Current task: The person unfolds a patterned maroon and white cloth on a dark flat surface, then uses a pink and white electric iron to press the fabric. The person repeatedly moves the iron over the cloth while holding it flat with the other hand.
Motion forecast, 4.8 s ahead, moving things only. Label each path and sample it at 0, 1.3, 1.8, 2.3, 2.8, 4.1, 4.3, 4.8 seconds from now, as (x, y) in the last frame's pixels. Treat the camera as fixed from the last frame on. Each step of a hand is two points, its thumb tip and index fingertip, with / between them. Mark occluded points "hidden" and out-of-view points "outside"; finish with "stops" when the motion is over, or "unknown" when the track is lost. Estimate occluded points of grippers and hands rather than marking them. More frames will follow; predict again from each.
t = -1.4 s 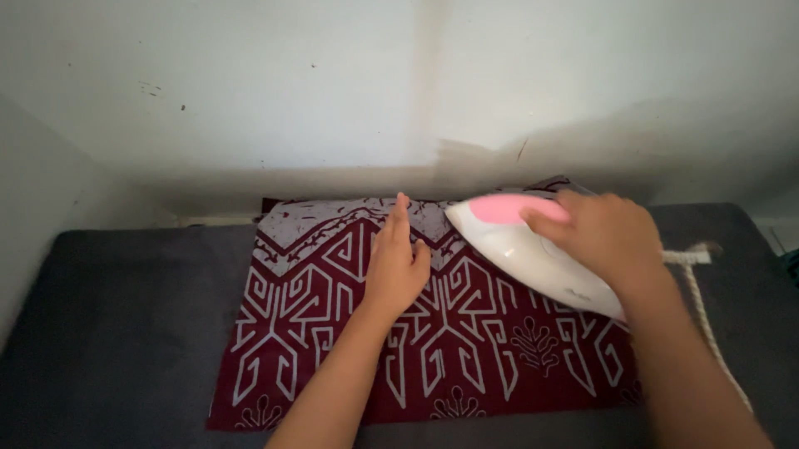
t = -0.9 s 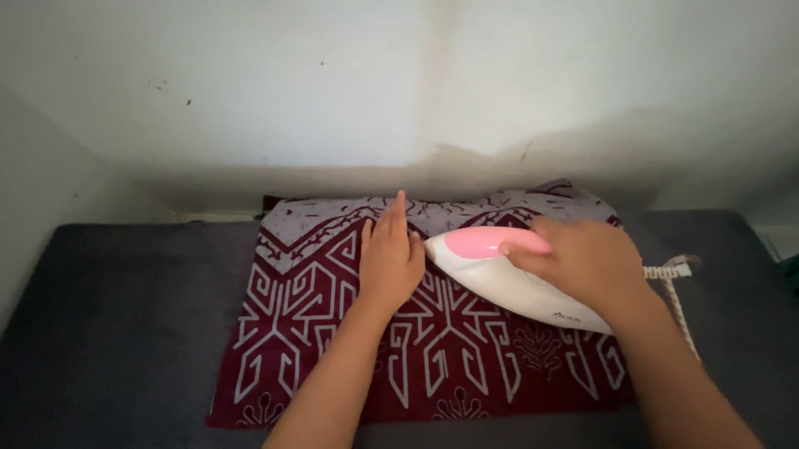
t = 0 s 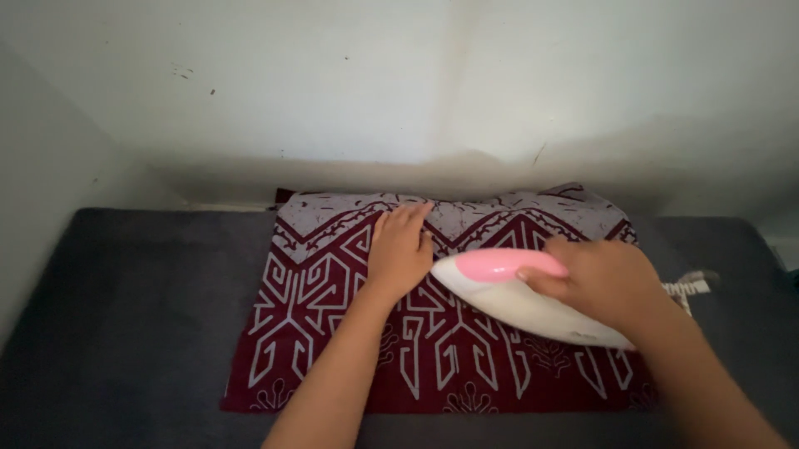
pink and white electric iron: (539, 293) (640, 321) (631, 374) (631, 345) (654, 250) (583, 262) (582, 302) (557, 319)
left hand: (430, 233)/(433, 203) (445, 239)/(441, 215) (444, 239)/(441, 216) (445, 239)/(441, 215) (445, 238)/(442, 214) (442, 237)/(438, 215) stops
right hand: (527, 280)/(560, 272) (642, 303)/(687, 307) (628, 358)/(669, 361) (631, 333)/(677, 333) (651, 202)/(686, 239) (569, 222)/(598, 240) (572, 271)/(606, 278) (552, 314)/(592, 304)

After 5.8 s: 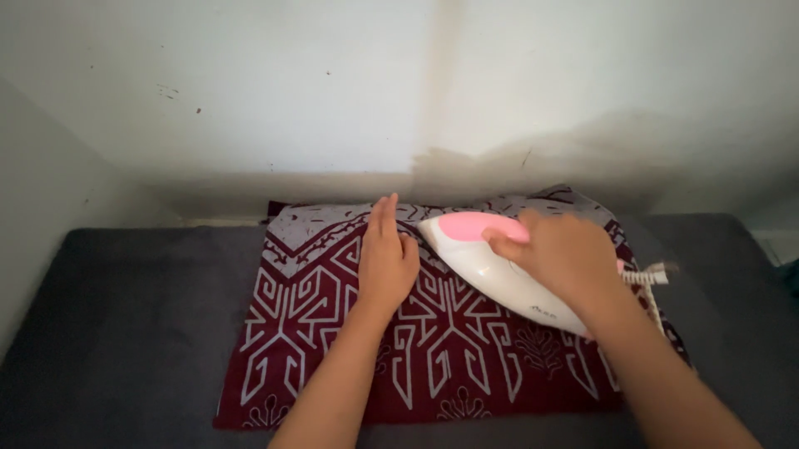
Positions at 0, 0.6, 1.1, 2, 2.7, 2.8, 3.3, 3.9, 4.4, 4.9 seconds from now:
pink and white electric iron: (512, 264) (494, 247) (541, 257) (604, 272) (619, 380) (622, 368) (640, 279) (627, 261) (622, 242) (638, 295)
left hand: (403, 238)/(392, 195) (403, 240)/(386, 196) (468, 259)/(460, 215) (474, 291)/(465, 244) stops
right hand: (486, 239)/(528, 242) (463, 205)/(503, 216) (525, 209)/(563, 224) (598, 240)/(636, 254) (620, 382)/(659, 363) (624, 370)/(663, 351) (640, 245)/(676, 253) (618, 223)/(659, 241) (611, 193)/(650, 226) (630, 259)/(669, 271)

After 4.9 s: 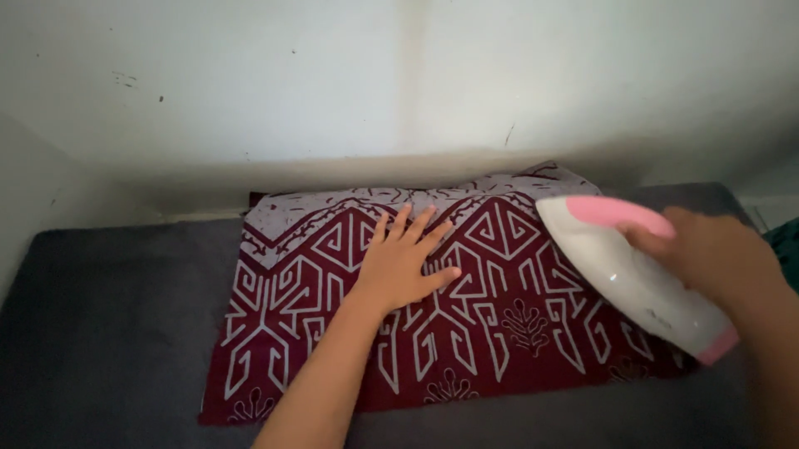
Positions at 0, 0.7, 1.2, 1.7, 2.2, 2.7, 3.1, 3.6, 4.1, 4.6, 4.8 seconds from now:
pink and white electric iron: (637, 269) (620, 309) (549, 345) (533, 291) (526, 220) (519, 235) (503, 212) (498, 253) (483, 240) (495, 255) (488, 240)
left hand: (460, 271)/(451, 223) (447, 252)/(450, 221) (448, 250)/(453, 220) (420, 217)/(406, 179) (420, 219)/(393, 177) (408, 226)/(382, 177) (408, 227)/(385, 178) (410, 227)/(385, 177) (406, 227)/(385, 176) (403, 227)/(380, 177) (400, 225)/(372, 179)
right hand: (628, 232)/(669, 244) (610, 287)/(661, 294) (550, 359)/(587, 328) (527, 296)/(569, 272) (506, 197)/(554, 191) (501, 218)/(542, 206) (466, 174)/(513, 176) (468, 216)/(521, 225) (451, 194)/(502, 213) (467, 214)/(516, 229) (462, 201)/(511, 211)

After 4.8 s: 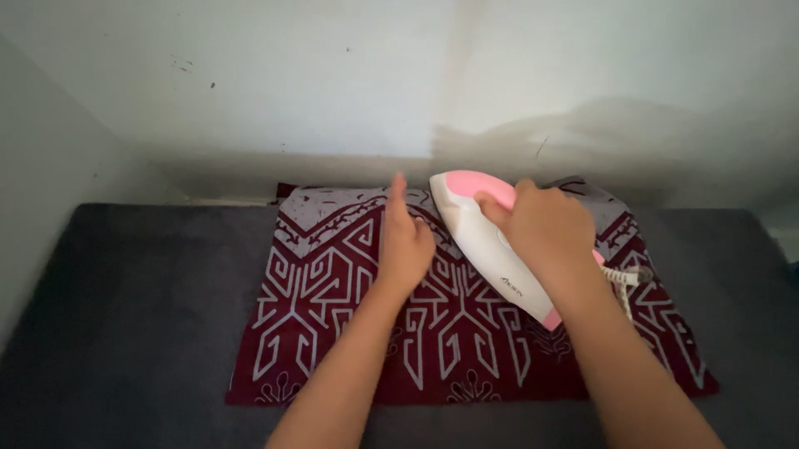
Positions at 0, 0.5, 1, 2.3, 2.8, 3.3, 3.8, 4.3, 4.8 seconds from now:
pink and white electric iron: (502, 242) (511, 298) (510, 378) (635, 233) (635, 241) (638, 242) (640, 311) (631, 347) (643, 263)
left hand: (418, 222)/(394, 176) (408, 207)/(397, 178) (436, 231)/(437, 207) (468, 268)/(455, 221) stops
right hand: (480, 202)/(525, 216) (492, 284)/(520, 275) (504, 398)/(527, 356) (629, 189)/(666, 213) (628, 200)/(668, 216) (634, 201)/(666, 217) (642, 299)/(674, 293) (635, 350)/(670, 329) (634, 213)/(674, 243)

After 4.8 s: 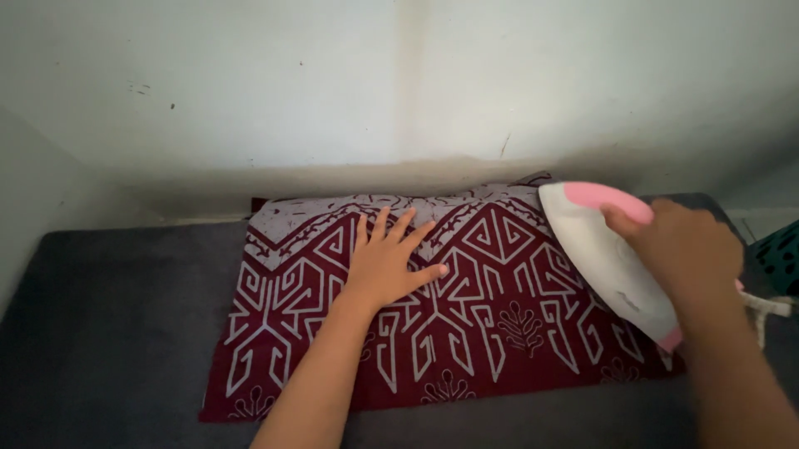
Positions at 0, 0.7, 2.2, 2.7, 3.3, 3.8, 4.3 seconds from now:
pink and white electric iron: (619, 257) (568, 248) (488, 254) (477, 243) (450, 242) (412, 277) (371, 286)
left hand: (448, 268)/(434, 222) (446, 268)/(431, 221) (434, 248)/(399, 208) (395, 239)/(381, 212) (325, 289)/(309, 255) (332, 304)/(301, 260) (291, 283)/(288, 256)
right hand: (607, 208)/(649, 236) (550, 200)/(585, 227) (461, 220)/(503, 227) (445, 207)/(486, 220) (414, 206)/(459, 221) (375, 247)/(418, 246) (332, 260)/(375, 253)

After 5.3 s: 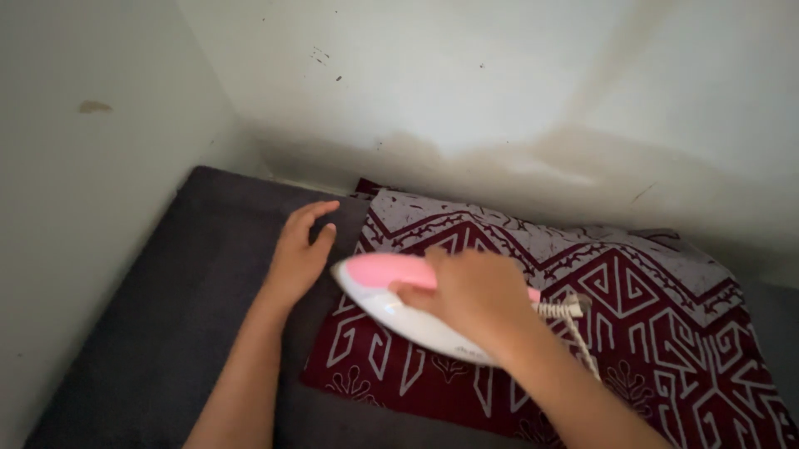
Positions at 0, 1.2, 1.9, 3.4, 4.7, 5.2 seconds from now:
pink and white electric iron: (427, 302) (420, 258) (491, 249) (469, 295) (598, 277) (570, 297)
left hand: (330, 228)/(338, 205) (315, 235)/(307, 192) (366, 254)/(368, 231) (366, 249)/(370, 226) (355, 251)/(374, 231) (352, 253)/(371, 235)
right hand: (406, 288)/(430, 271) (383, 243)/(426, 229) (468, 229)/(504, 218) (456, 290)/(481, 266) (580, 221)/(613, 270) (553, 260)/(596, 283)

